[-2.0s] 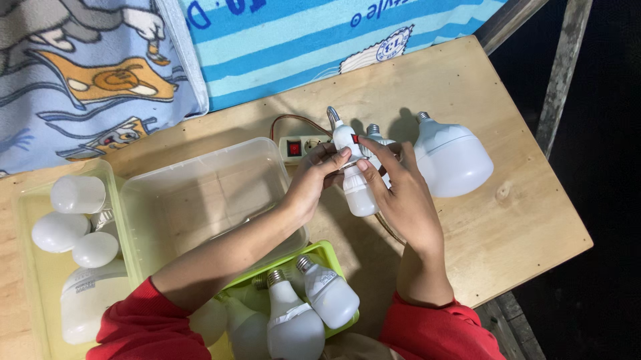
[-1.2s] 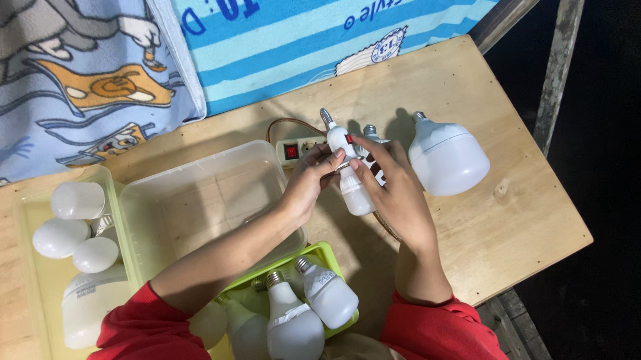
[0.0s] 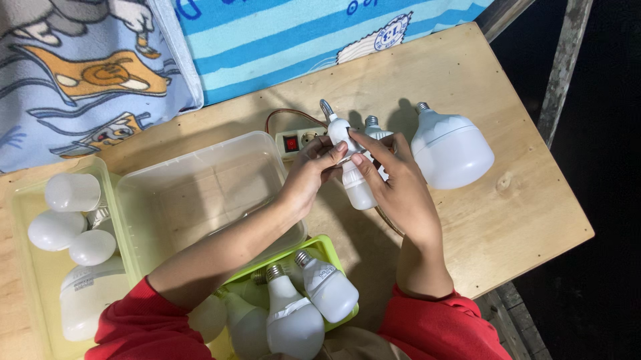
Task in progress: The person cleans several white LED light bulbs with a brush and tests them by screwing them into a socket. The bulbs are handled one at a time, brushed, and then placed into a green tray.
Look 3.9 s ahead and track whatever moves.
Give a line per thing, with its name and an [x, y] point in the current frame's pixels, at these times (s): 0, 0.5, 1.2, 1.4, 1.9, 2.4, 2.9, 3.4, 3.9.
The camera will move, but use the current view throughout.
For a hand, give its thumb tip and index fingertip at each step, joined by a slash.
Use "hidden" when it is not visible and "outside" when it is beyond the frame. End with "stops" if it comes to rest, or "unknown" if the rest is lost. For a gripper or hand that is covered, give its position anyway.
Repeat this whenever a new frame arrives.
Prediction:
right hand: [355, 159]/[354, 132] [354, 161]/[358, 129] [347, 167]/[356, 132] [348, 165]/[360, 129] [347, 164]/[357, 130] [351, 163]/[357, 130] [345, 179]/[357, 135] [344, 199]/[373, 158] [351, 197]/[364, 158]

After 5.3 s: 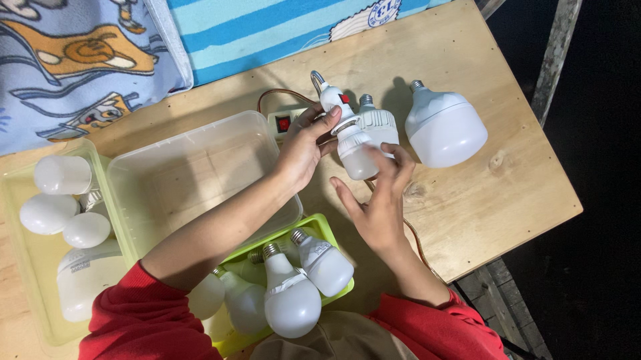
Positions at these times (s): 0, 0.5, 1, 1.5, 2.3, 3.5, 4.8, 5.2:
small white LED bulb with ribbed collar: [357, 154] [355, 155] [356, 158] [356, 163] [362, 167] [297, 280] [247, 284] [241, 284]
white gooseneck socket with red switch: [335, 102] [332, 103] [334, 104] [336, 107] [334, 106] [350, 97] stops
left hand: [335, 110]/[340, 105] [332, 113]/[338, 106] [334, 115]/[338, 106] [335, 116]/[340, 107] [333, 116]/[338, 106] [233, 286]/[234, 258] [158, 333]/[158, 305] [97, 347]/[90, 323]
right hand: [337, 183]/[372, 146] [351, 178]/[355, 143] [346, 178]/[360, 140] [343, 183]/[365, 144] [353, 188]/[370, 152] [313, 296]/[296, 259] [249, 299]/[232, 264] [187, 325]/[161, 299]

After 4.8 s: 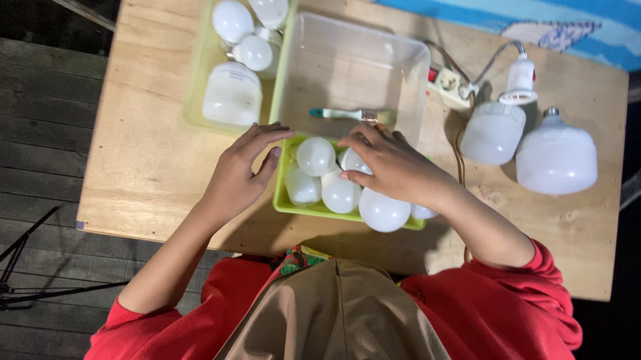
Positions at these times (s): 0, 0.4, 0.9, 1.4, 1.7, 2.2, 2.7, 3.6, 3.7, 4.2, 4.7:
large white cylindrical LED bulb: [233, 91] [233, 91] [221, 82] [228, 88] [231, 91] [229, 94] [229, 97] [261, 43] [278, 48] [348, 82] [350, 134]
left hand: [276, 155]/[291, 133] [229, 136]/[237, 114] [221, 110]/[212, 73] [236, 110]/[204, 69] [235, 104]/[208, 71] [217, 109]/[200, 65] [199, 92]/[191, 54] [249, 104]/[210, 20] [259, 108]/[223, 24] [307, 140]/[284, 47] [345, 171]/[309, 103]
right hand: [346, 177]/[343, 145] [304, 161]/[293, 131] [262, 127]/[247, 105] [245, 126]/[231, 70] [239, 134]/[219, 58] [239, 115]/[222, 61] [234, 100]/[229, 52] [289, 105]/outside [305, 115]/[297, 13] [367, 162]/[383, 96] [360, 192]/[403, 103]

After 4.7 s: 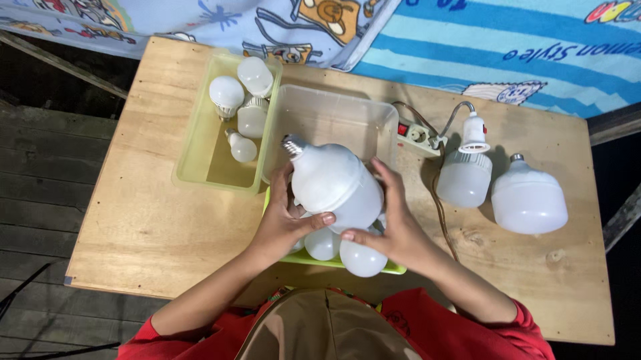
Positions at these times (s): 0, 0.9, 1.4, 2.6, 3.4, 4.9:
large white cylindrical LED bulb: [335, 186] [316, 159] [315, 149] [285, 131] [323, 147] [326, 150]
paintbrush with white and teal handle: hidden hidden hidden [360, 154] [376, 147] [365, 146]
left hand: [331, 219]/[299, 160] [293, 196]/[314, 205] [293, 183]/[313, 195] [274, 172]/[295, 179] [307, 189]/[324, 193] [306, 198]/[317, 192]
right hand: [346, 238]/[377, 160] [333, 146]/[330, 127] [326, 177]/[320, 163] [368, 173]/[361, 162] [363, 165]/[361, 150] [351, 169]/[351, 153]

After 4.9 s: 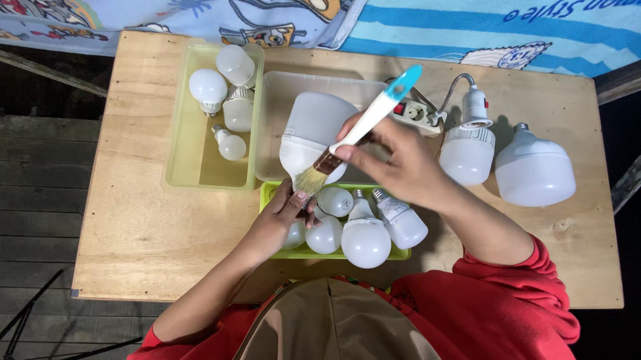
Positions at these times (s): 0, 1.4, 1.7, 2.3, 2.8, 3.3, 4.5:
paintbrush with white and teal handle: [359, 131] [381, 99] [368, 116] [376, 77] [381, 103] [393, 100] [370, 115]
left hand: [302, 191]/[313, 182] [308, 194]/[307, 194] [310, 192]/[307, 193] [305, 188]/[312, 182] [305, 191]/[309, 166] [309, 198]/[306, 161] [309, 197]/[290, 150]
right hand: [345, 157]/[344, 139] [359, 122]/[364, 103] [353, 136]/[354, 119] [374, 76]/[366, 73] [375, 113]/[374, 97] [380, 113]/[382, 101] [361, 135]/[358, 119]

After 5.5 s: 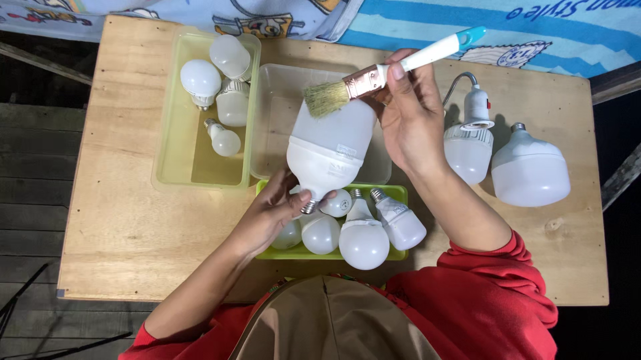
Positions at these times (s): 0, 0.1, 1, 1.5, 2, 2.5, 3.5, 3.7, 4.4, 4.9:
paintbrush with white and teal handle: [393, 72] [391, 74] [460, 69] [449, 74] [418, 70] [402, 99] [428, 82] [403, 100] [396, 74] [415, 101]
left hand: [309, 195]/[306, 154] [314, 207]/[317, 168] [316, 208]/[313, 179] [321, 211]/[304, 164] [322, 208]/[299, 156] [321, 207]/[295, 134] [318, 206]/[283, 135] [319, 204]/[281, 135] [324, 200]/[293, 135] [334, 207]/[293, 131]
right hand: [399, 68]/[392, 61] [401, 70]/[394, 64] [413, 89]/[419, 79] [403, 91]/[411, 79] [418, 66]/[414, 61] [387, 117]/[388, 103] [391, 103]/[394, 90] [378, 123]/[381, 104] [399, 75]/[394, 64] [401, 118]/[396, 101]

